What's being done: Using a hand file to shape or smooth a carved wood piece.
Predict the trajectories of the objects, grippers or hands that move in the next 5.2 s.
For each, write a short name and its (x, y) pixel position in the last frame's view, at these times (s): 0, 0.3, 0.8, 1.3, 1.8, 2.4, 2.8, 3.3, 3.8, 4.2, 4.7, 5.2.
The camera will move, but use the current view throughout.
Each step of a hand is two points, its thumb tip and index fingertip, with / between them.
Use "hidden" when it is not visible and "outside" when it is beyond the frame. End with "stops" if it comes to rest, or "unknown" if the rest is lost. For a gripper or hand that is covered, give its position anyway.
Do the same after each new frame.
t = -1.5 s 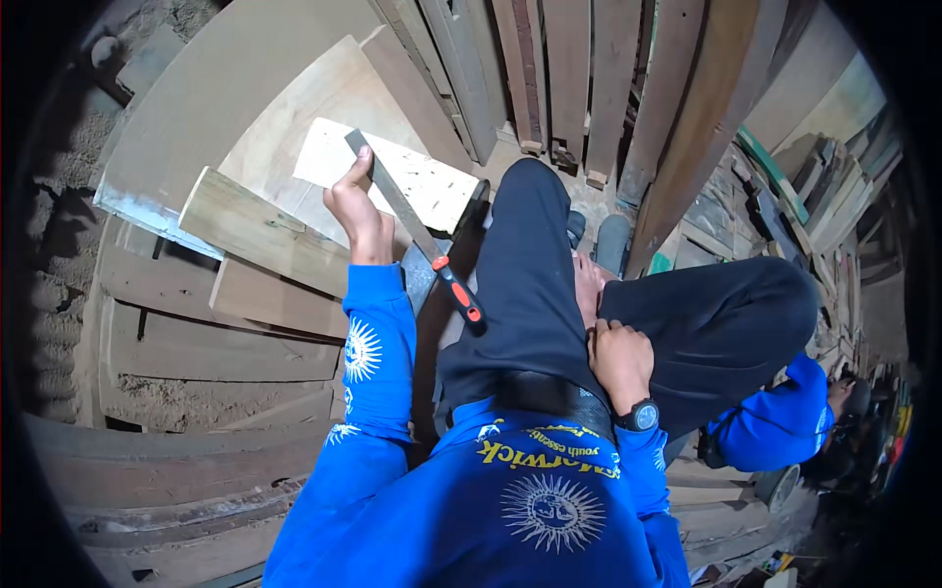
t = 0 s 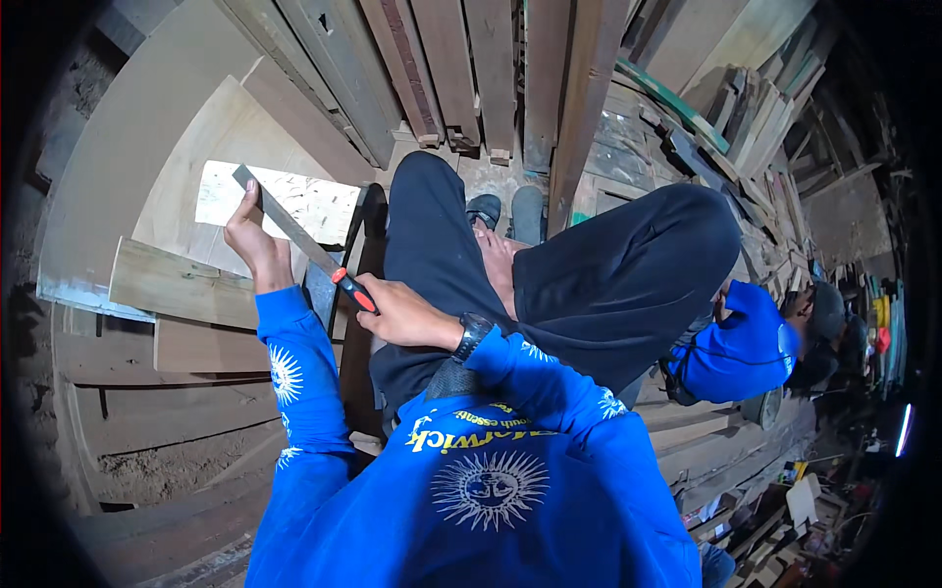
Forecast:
metal hand file with red and black handle: (313, 250) (316, 238) (358, 199) (337, 218) (355, 214) (367, 215) (363, 219) (366, 214) (366, 225) (370, 229) stops
pale carved wood piece: (280, 204) (283, 196) (252, 217) (257, 212) (251, 213) (257, 204) (250, 201) (256, 205) (252, 209) (255, 204) (249, 212) (248, 212)
left hand: (251, 178)/(249, 169) (249, 171)/(255, 162) (192, 212)/(198, 193) (199, 208)/(217, 187) (200, 202)/(205, 187) (217, 191)/(232, 181) (209, 187)/(225, 178) (206, 199)/(221, 181) (200, 197)/(211, 186) (205, 197)/(221, 186) (199, 204)/(219, 193) (196, 203)/(211, 194)
right hand: (359, 314)/(360, 281) (355, 299)/(362, 280) (397, 271)/(397, 267) (383, 278)/(395, 282) (390, 270)/(403, 274) (392, 271)/(394, 275) (391, 274)/(392, 278) (393, 274)/(386, 276) (393, 283)/(380, 287) (396, 286)/(384, 292) stops

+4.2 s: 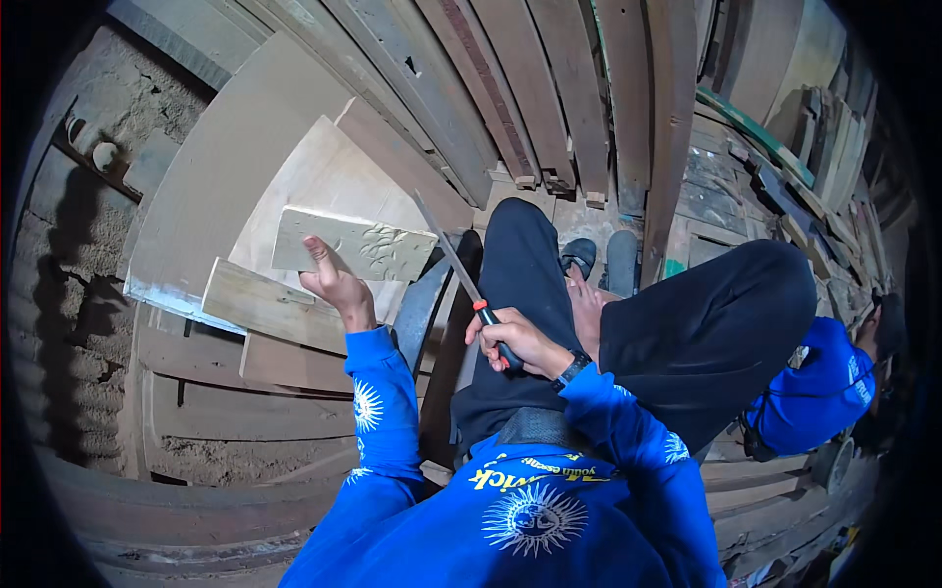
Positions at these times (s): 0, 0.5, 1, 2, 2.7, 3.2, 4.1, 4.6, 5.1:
metal hand file with red and black handle: (464, 278) (456, 282) (459, 282) (445, 268) (440, 272) (434, 272) (459, 259) (441, 270) (441, 272)
left hand: (304, 236)/(320, 225) (298, 242)/(318, 231) (295, 240)/(310, 230) (292, 252)/(312, 229) (298, 243)/(320, 221) (290, 247)/(314, 224) (278, 257)/(296, 234) (304, 235)/(327, 222) (308, 232)/(325, 221)
right hand: (486, 334)/(473, 339) (484, 342)/(470, 343) (482, 338)/(470, 342) (481, 333)/(474, 324) (482, 332)/(473, 317) (485, 333)/(474, 315) (488, 322)/(477, 310) (483, 329)/(476, 317) (478, 331)/(474, 325)

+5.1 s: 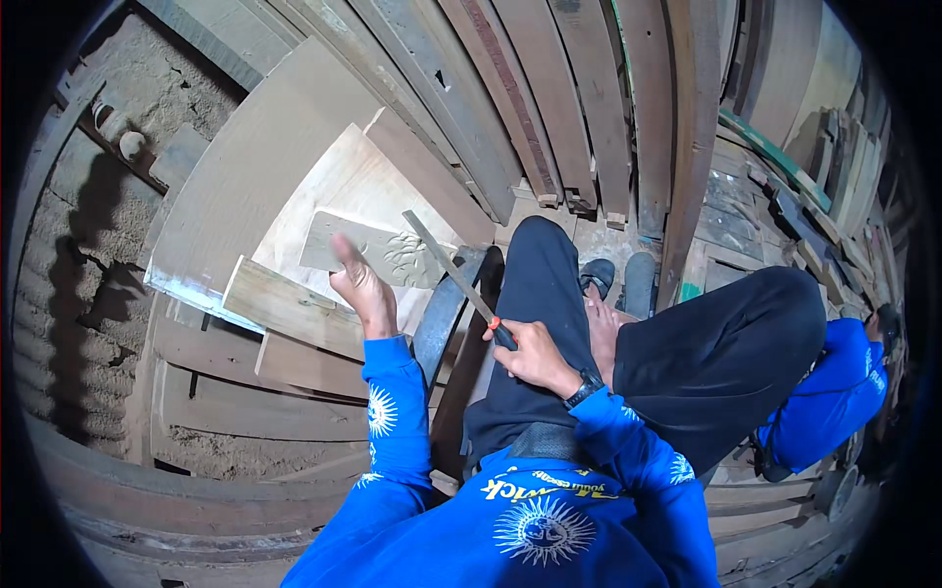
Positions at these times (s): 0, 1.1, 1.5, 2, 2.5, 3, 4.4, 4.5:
metal hand file with red and black handle: (464, 285) (479, 290) (477, 287) (479, 288) (465, 286) (463, 294) (454, 302) (461, 295)
left hand: (335, 238)/(351, 228) (358, 233)/(371, 228) (358, 224)/(376, 227) (361, 226)/(379, 226) (357, 234)/(371, 230) (347, 238)/(365, 228) (336, 236)/(358, 230) (339, 232)/(362, 229)
right hand: (496, 345)/(493, 339) (492, 322)/(496, 355) (481, 330)/(494, 355) (481, 342)/(490, 356) (474, 343)/(483, 356) (472, 348)/(484, 362) (465, 361)/(476, 365) (468, 360)/(478, 362)

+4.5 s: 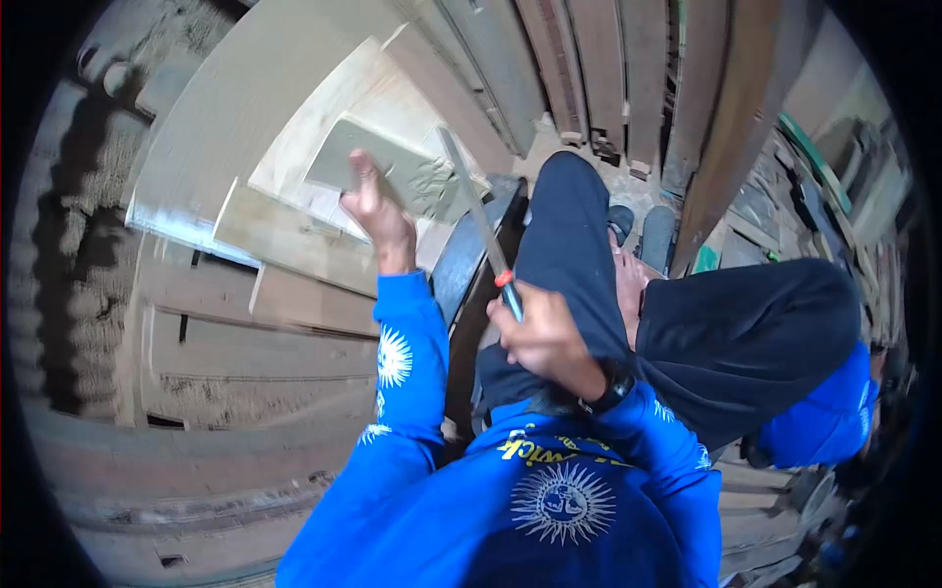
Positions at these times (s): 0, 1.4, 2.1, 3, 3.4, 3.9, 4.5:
metal hand file with red and black handle: (486, 231) (441, 186) (433, 197) (430, 202) (429, 204) (422, 200) (413, 195)
pale carved wood piece: (389, 171) (388, 146) (420, 170) (414, 172) (412, 176) (408, 169) (397, 173)
left hand: (348, 153)/(374, 150) (438, 143)/(410, 131) (413, 142)/(417, 138) (405, 147)/(407, 144) (399, 151)/(403, 151) (388, 147)/(397, 140) (380, 153)/(395, 145)
right hand: (490, 305)/(500, 307) (453, 258)/(474, 234) (436, 272)/(459, 255) (652, 510)/(642, 545) (661, 482)/(610, 480) (528, 433)/(538, 447) (455, 269)/(485, 220)

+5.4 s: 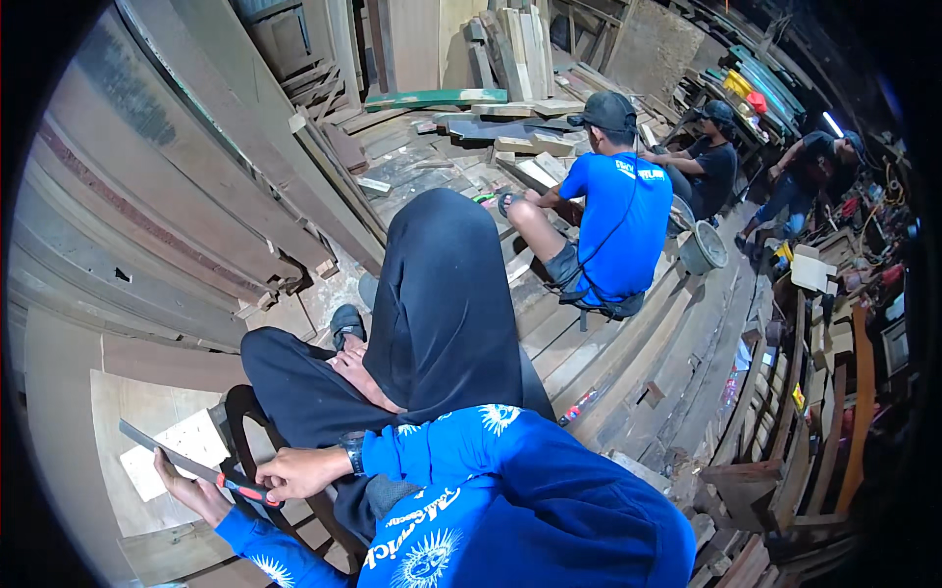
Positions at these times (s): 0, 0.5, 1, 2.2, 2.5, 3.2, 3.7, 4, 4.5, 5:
metal hand file with red and black handle: (196, 467) (201, 467) (203, 479) (204, 482) (208, 480) (206, 459) (203, 452) (207, 459) (208, 453) (205, 460)
pale carved wood piece: (175, 454) (179, 452) (178, 466) (191, 466) (190, 464) (185, 447) (181, 440) (184, 446) (183, 443) (181, 452)
left hand: (159, 453)/(158, 441) (159, 447)/(164, 438) (174, 466)/(165, 454) (161, 462)/(163, 449) (164, 458)/(166, 446) (164, 442)/(165, 434) (161, 435)/(163, 427) (162, 440)/(165, 433) (164, 435)/(167, 428) (159, 444)/(163, 437)
right hand: (274, 495)/(266, 481) (276, 498)/(268, 482) (285, 343)/(269, 316) (338, 366)/(337, 359) (339, 367)/(340, 361) (362, 303)/(336, 277) (352, 352)/(347, 342) (355, 352)/(349, 341) (299, 448)/(285, 450) (313, 425)/(303, 422)

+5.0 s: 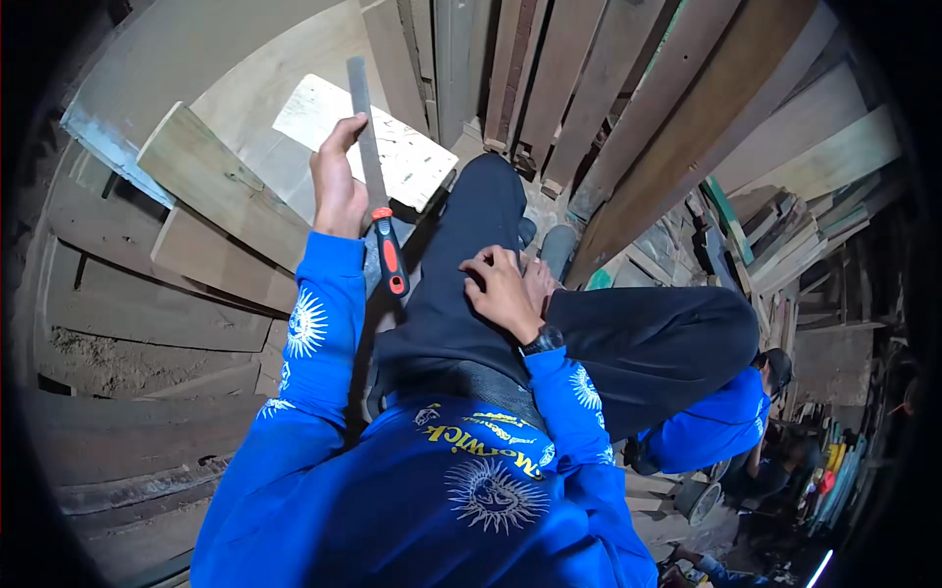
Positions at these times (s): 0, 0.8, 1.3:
right hand: (474, 274)/(469, 262) (469, 205)/(474, 181) (437, 281)/(433, 270)

